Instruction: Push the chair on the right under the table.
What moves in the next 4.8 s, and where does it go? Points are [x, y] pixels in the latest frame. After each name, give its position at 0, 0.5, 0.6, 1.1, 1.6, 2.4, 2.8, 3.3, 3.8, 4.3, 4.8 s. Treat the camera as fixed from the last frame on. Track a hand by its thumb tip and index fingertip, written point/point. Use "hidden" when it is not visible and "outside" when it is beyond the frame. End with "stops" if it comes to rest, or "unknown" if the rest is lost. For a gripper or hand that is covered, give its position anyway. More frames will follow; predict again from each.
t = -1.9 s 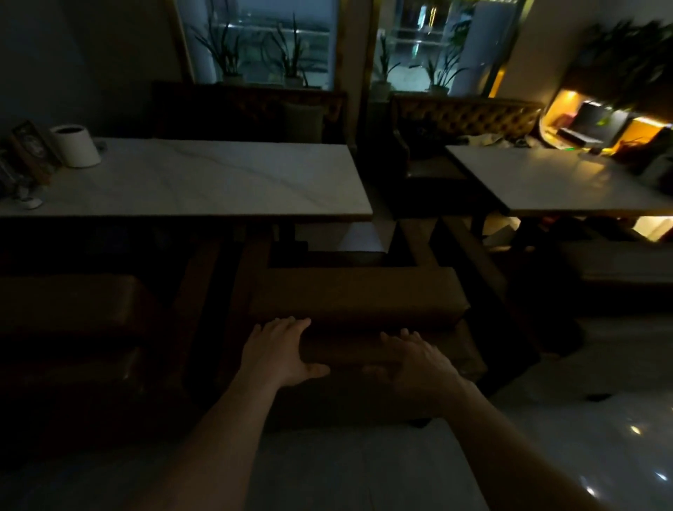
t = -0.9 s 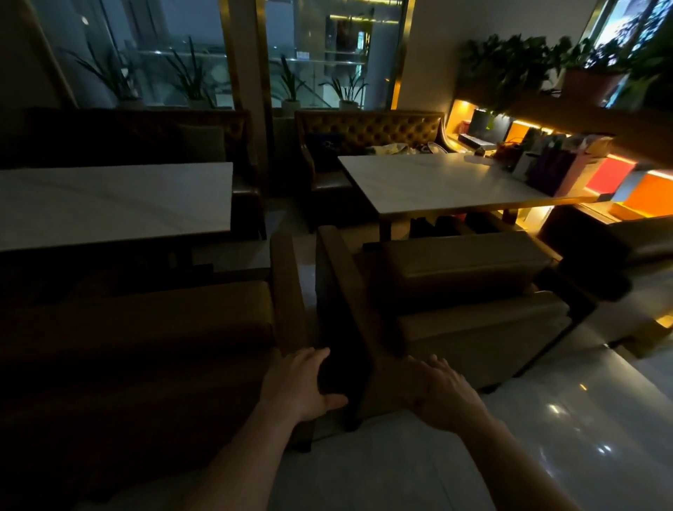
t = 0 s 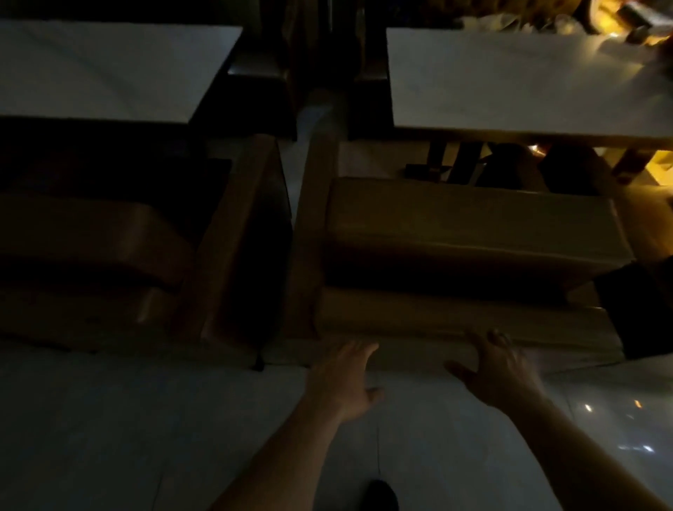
brown leather armchair: [79, 248] [79, 248] [79, 248] [79, 248] [42, 236] [61, 234] [54, 232] [137, 240] stops
brown leather armchair: [468, 237] [468, 237] [468, 237] [468, 237] [468, 237] [468, 237] [468, 237] [468, 237] [468, 237] [468, 237] [448, 237]
left hand: [388, 387]/[375, 336] [385, 363]/[369, 315] [367, 356]/[348, 309] [140, 335]/[129, 289] [88, 324]/[96, 288] [106, 313]/[111, 282] [107, 316]/[110, 281] [116, 317]/[117, 284] [322, 347]/[322, 303] [430, 338]/[425, 290] [428, 337]/[417, 279]
right hand: [445, 359]/[466, 325] [437, 338]/[455, 298] [420, 334]/[438, 291] [177, 339]/[192, 293] [119, 321]/[118, 285] [135, 316]/[135, 278] [131, 316]/[132, 276] [172, 322]/[205, 283] [369, 356]/[407, 310] [470, 342]/[500, 299] [480, 339]/[494, 288]

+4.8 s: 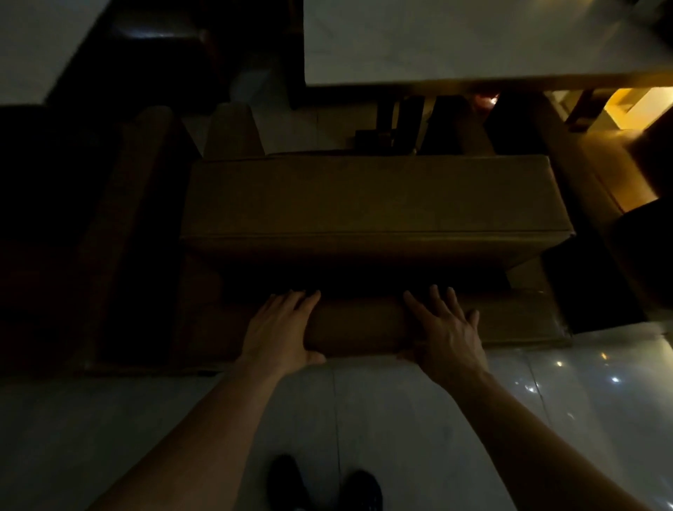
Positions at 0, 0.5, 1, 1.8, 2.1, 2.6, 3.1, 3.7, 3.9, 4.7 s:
brown leather armchair: [373, 219] [396, 211] [380, 218] [362, 228] [362, 223] [360, 215] [342, 218] [612, 225] stops
left hand: [331, 356]/[317, 284] [324, 350]/[305, 292] [289, 361]/[272, 304] [263, 364]/[248, 300] [266, 361]/[253, 295] [268, 362]/[250, 296] [269, 361]/[246, 299] [230, 397]/[215, 331] [190, 401]/[173, 320] outside/[457, 347]
right hand: [396, 350]/[410, 284] [395, 347]/[408, 288] [363, 362]/[376, 301] [338, 366]/[353, 306] [342, 360]/[355, 300] [340, 360]/[354, 300] [340, 360]/[357, 301] [304, 390]/[331, 323] [277, 400]/[304, 323] outside

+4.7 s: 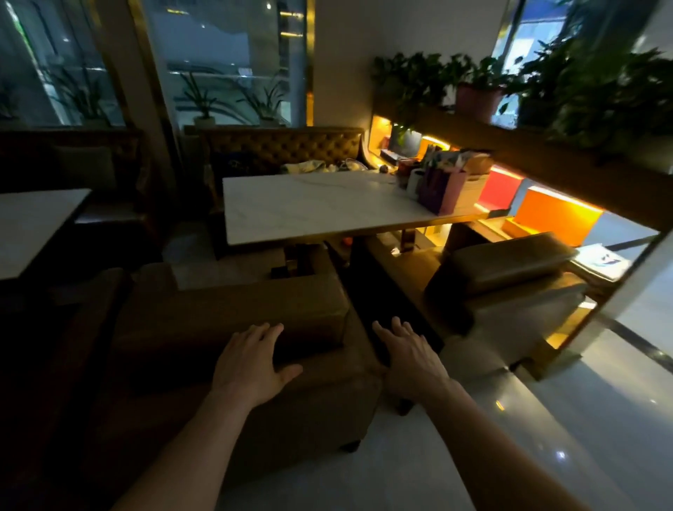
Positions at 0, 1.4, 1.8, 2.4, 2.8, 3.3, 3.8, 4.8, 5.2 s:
brown leather armchair: [500, 284] [500, 284] [500, 284] [479, 287] [472, 291] [472, 302] [468, 288] [471, 289] [467, 284]
left hand: [303, 363]/[281, 318] [527, 297]/[504, 280] [518, 306]/[498, 287] [509, 312]/[489, 293] [493, 323]/[474, 304] [507, 338]/[484, 319] [493, 321]/[474, 302] [492, 328]/[474, 306] [490, 328]/[471, 306]
right hand: [371, 371]/[375, 317] [541, 293]/[538, 273] [538, 302]/[532, 273] [533, 309]/[524, 282] [521, 320]/[516, 293] [532, 332]/[524, 302] [517, 317]/[511, 291] stops

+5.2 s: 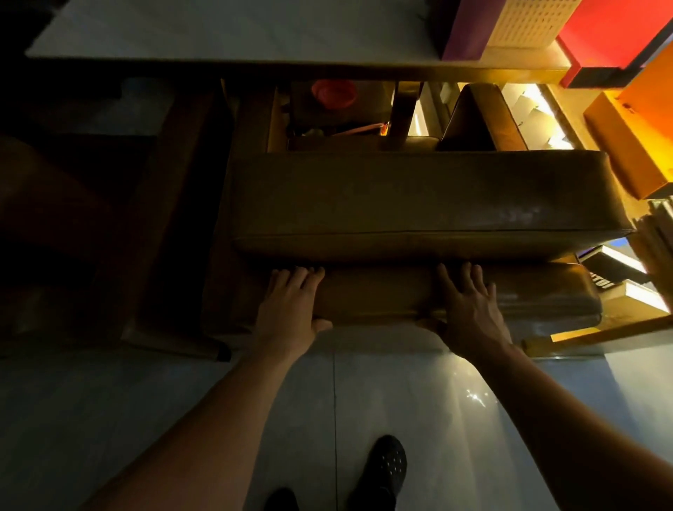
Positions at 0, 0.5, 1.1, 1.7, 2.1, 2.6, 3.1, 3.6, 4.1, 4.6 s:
brown leather armchair: [63, 211] [63, 211] [63, 211] [63, 211] [63, 211] [63, 211] [63, 211] outside outside outside
brown leather armchair: [421, 209] [420, 207] [419, 209] [425, 223] stops
left hand: [334, 320]/[320, 267] [334, 314]/[322, 261] [324, 314]/[318, 260] [295, 334]/[295, 290] [212, 352]/[210, 303] outside outside outside outside outside
right hand: [416, 315]/[445, 259] [417, 314]/[443, 259] [417, 312]/[445, 257] [370, 336]/[389, 292] [286, 362]/[311, 309] [132, 346]/[158, 310] outside outside outside outside

